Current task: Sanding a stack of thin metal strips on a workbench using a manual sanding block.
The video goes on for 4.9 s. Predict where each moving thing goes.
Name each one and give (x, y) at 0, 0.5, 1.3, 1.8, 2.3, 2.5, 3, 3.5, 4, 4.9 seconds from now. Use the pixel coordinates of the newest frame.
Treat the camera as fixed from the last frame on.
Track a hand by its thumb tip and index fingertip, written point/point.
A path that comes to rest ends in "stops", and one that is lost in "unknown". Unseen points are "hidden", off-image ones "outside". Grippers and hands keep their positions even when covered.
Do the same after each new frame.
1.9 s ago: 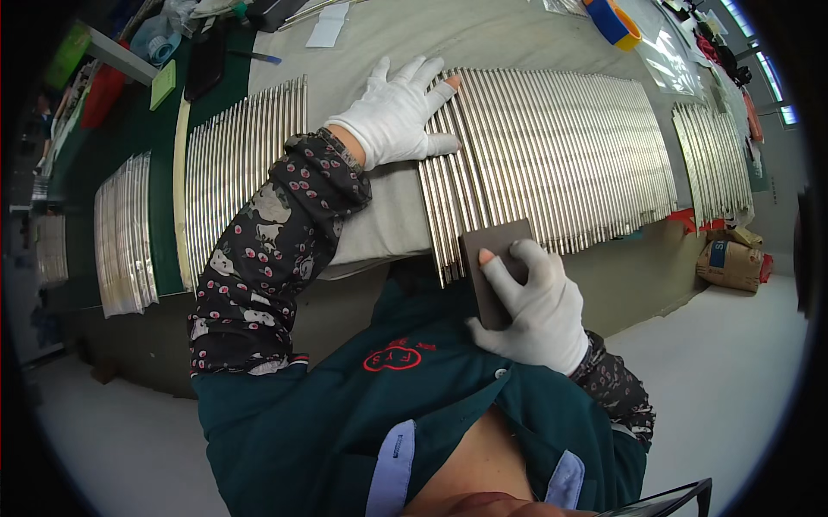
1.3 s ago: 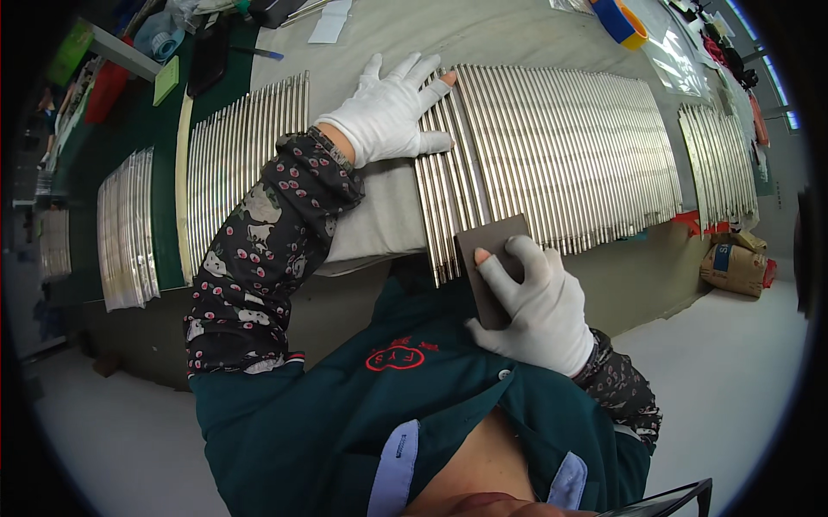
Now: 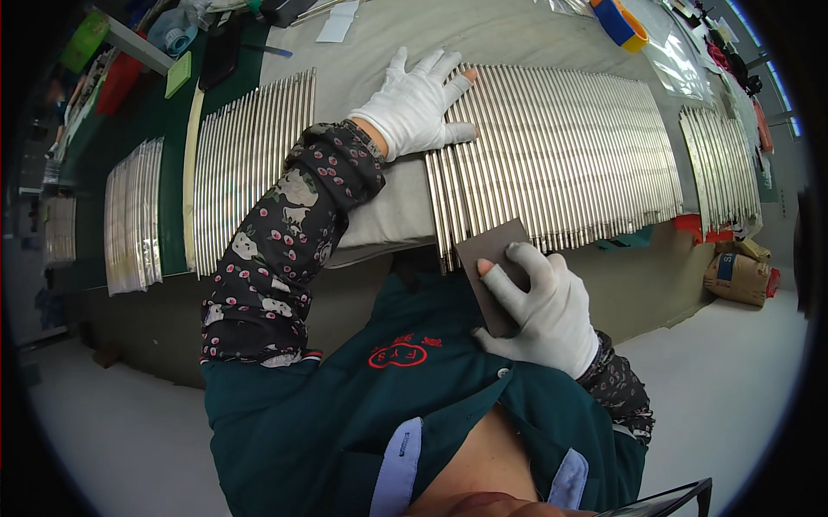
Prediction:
dark brown sanding block: (498, 271) (476, 247) (615, 230) (638, 207) (645, 200) (631, 195) (621, 183) (546, 101) (591, 83) (623, 98)
left hand: (475, 135)/(462, 70) (471, 133)/(463, 71) (483, 263)/(525, 199) (525, 270)/(569, 213) (494, 270)/(538, 215) (507, 269)/(549, 213) (518, 271)/(557, 213) (525, 237)/(543, 187) (534, 237)/(566, 180) (531, 234)/(564, 177)
right hand: (486, 331)/(483, 265) (459, 300)/(458, 237) (582, 276)/(621, 215) (609, 249)/(645, 191) (619, 237)/(651, 185) (610, 233)/(639, 178) (602, 215)/(630, 167) (544, 132)/(543, 82) (586, 99)/(587, 69) (618, 113)/(621, 83)

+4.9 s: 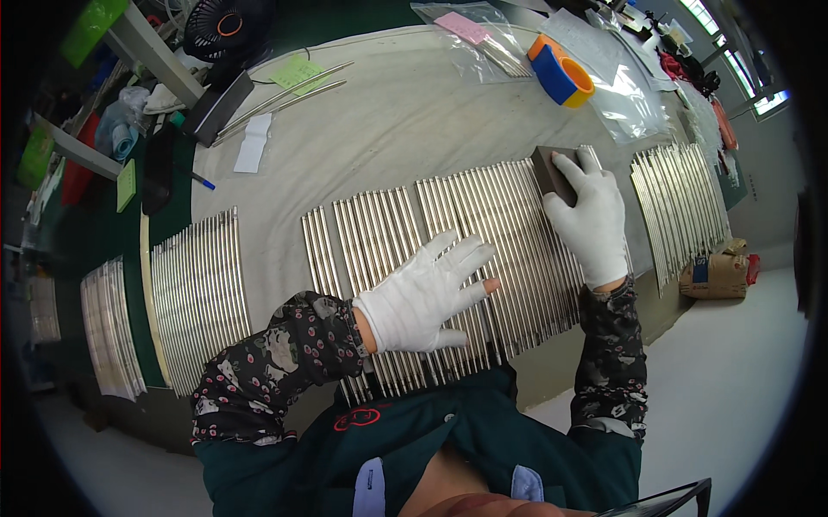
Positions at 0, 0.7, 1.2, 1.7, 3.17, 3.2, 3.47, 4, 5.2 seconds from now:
dark brown sanding block: (560, 177) (595, 223) (560, 200) (484, 188) (550, 168) (571, 160) (578, 167) (655, 205) (609, 157)
wide row of shiny metal strips: (471, 266) (474, 263) (471, 264) (467, 268) (471, 264) (470, 264) (470, 266) (474, 260) (481, 250)
left hand: (461, 342)/(492, 282) (518, 310)/(548, 260) (517, 316)/(541, 270) (508, 324)/(524, 277) (560, 294)/(567, 254) (561, 292)/(571, 251) (558, 296)/(574, 254) (607, 262)/(620, 228) (587, 277)/(604, 238)
right hand: (554, 197)/(559, 158) (589, 247)/(598, 205) (559, 225)/(564, 178) (492, 218)/(475, 176) (552, 197)/(545, 154) (558, 189)/(550, 150) (574, 187)/(570, 154) (653, 226)/(661, 189) (608, 176)/(603, 145)

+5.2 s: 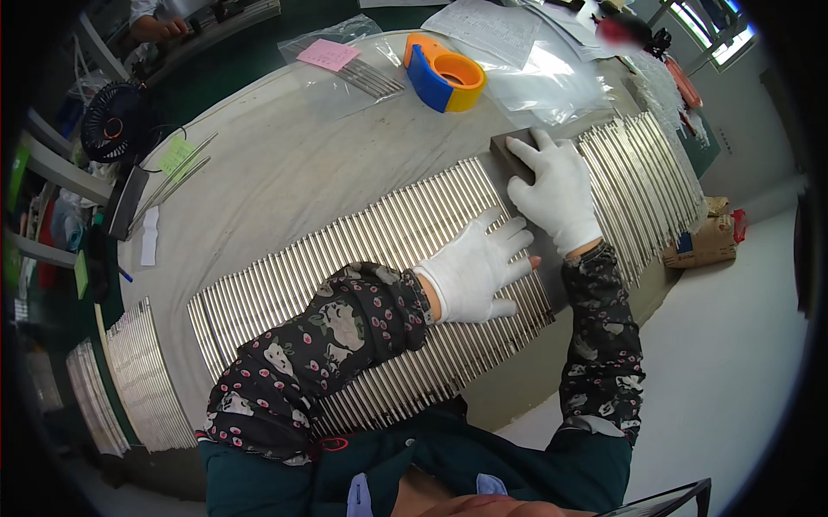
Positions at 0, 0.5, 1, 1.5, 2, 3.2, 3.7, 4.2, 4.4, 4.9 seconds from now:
dark brown sanding block: (520, 159) (557, 170) (514, 261) (330, 306) (438, 315) (412, 376) (414, 367) (395, 291) (353, 308) (343, 315)
wide row of shiny metal strips: (382, 295) (376, 298) (360, 316) (363, 318) (347, 330) stops
left hand: (509, 308)/(528, 257) (510, 302)/(529, 250) (374, 439)/(404, 395) (390, 439)/(419, 388) (317, 330)/(321, 280) (316, 231)/(304, 222) (313, 229)/(318, 216) (312, 229)/(315, 222) stops
right hand: (520, 182)/(511, 145) (557, 190)/(555, 148) (517, 289)/(515, 235) (356, 313)/(336, 264) (441, 343)/(433, 289) (403, 410)/(385, 362) (406, 401)/(401, 349) (388, 317)/(392, 262) (355, 341)/(349, 285) (338, 356)/(325, 304)

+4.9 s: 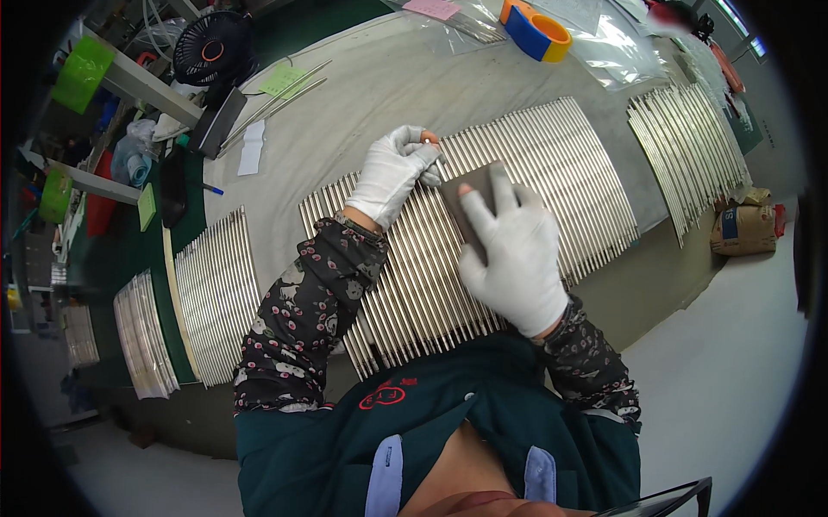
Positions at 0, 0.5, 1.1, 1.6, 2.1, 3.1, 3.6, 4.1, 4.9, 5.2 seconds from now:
dark brown sanding block: (476, 211) (473, 223) (541, 218) (569, 234) (588, 251) (549, 279) (549, 272) (567, 258) (505, 196) (537, 183)
left hand: (436, 145)/(435, 140) (437, 144)/(437, 141) (437, 143)/(436, 140) (438, 145)/(427, 134) (483, 365)/(519, 315) (444, 146)/(443, 135) (447, 145)/(443, 138) (465, 134)/(462, 132) (458, 140)/(453, 139) (461, 138)/(455, 136)
right hand: (465, 253)/(459, 200) (473, 260)/(466, 207) (524, 251)/(529, 200) (556, 265)/(566, 210) (579, 283)/(589, 221) (539, 323)/(545, 258) (528, 323)/(541, 252) (551, 301)/(569, 229) (501, 231)/(498, 172) (530, 209)/(536, 158)

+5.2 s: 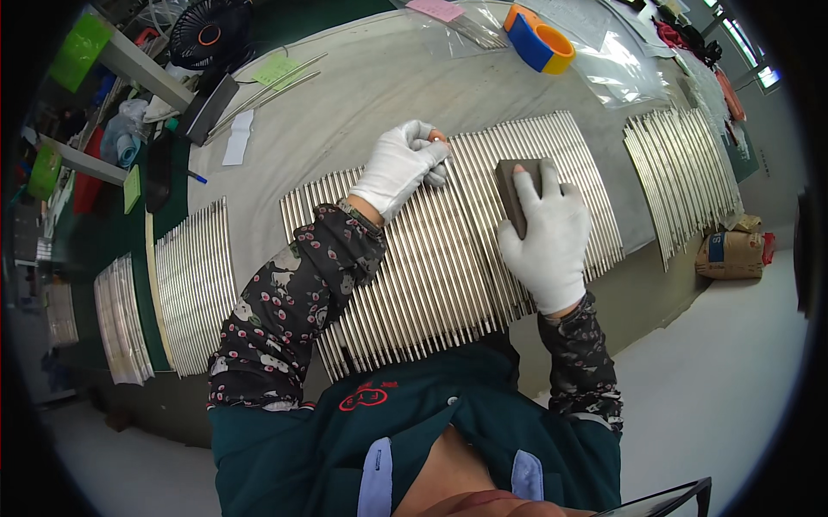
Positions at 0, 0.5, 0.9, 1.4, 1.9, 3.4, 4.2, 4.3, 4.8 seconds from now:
dark brown sanding block: (523, 196) (612, 250) (627, 288) (622, 296) (625, 306) (604, 275) (620, 314) (616, 309) (594, 258)
wide row of shiny metal strips: (459, 242) (455, 242) (452, 233) (474, 233) (482, 233) stops
left hand: (447, 145)/(442, 142) (437, 151)/(421, 122) (476, 392)/(519, 355) (504, 329)/(570, 266) (546, 249)/(561, 193) (542, 255)/(566, 199) (539, 256)/(560, 197) (539, 257)/(558, 198) (532, 257)/(554, 199)
right hand: (513, 223)/(524, 171) (591, 275)/(625, 227) (604, 309)/(642, 266) (598, 315)/(637, 279) (602, 323)/(640, 291) (594, 302)/(604, 256) (615, 342)/(629, 297) (609, 339)/(622, 295) (589, 284)/(595, 240)

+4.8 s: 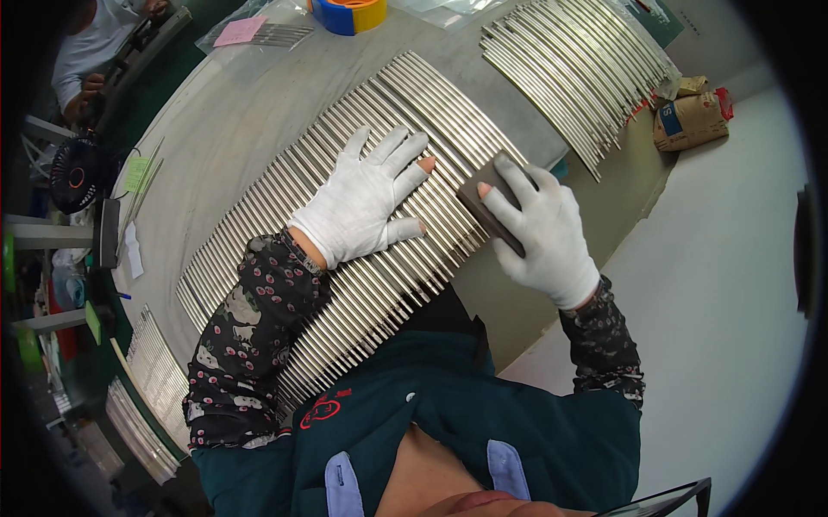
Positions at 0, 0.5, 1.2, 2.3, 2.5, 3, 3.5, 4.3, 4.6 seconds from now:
dark brown sanding block: (495, 203) (551, 244) (530, 253) (498, 229) (543, 267) (527, 254) (477, 189) (559, 236) (570, 236)
left hand: (424, 230)/(426, 156) (427, 228)/(428, 154) (400, 232)/(406, 160) (402, 234)/(405, 162) (405, 232)/(410, 155) (422, 211)/(429, 140) (421, 204)/(423, 137) (428, 203)/(429, 143) (458, 170)/(463, 113)
right hand: (503, 233)/(486, 184) (557, 280)/(545, 231) (535, 289)/(523, 238) (500, 258)/(480, 210) (546, 301)/(538, 251) (532, 292)/(521, 240) (488, 235)/(469, 183) (549, 281)/(545, 224) (567, 279)/(566, 225)

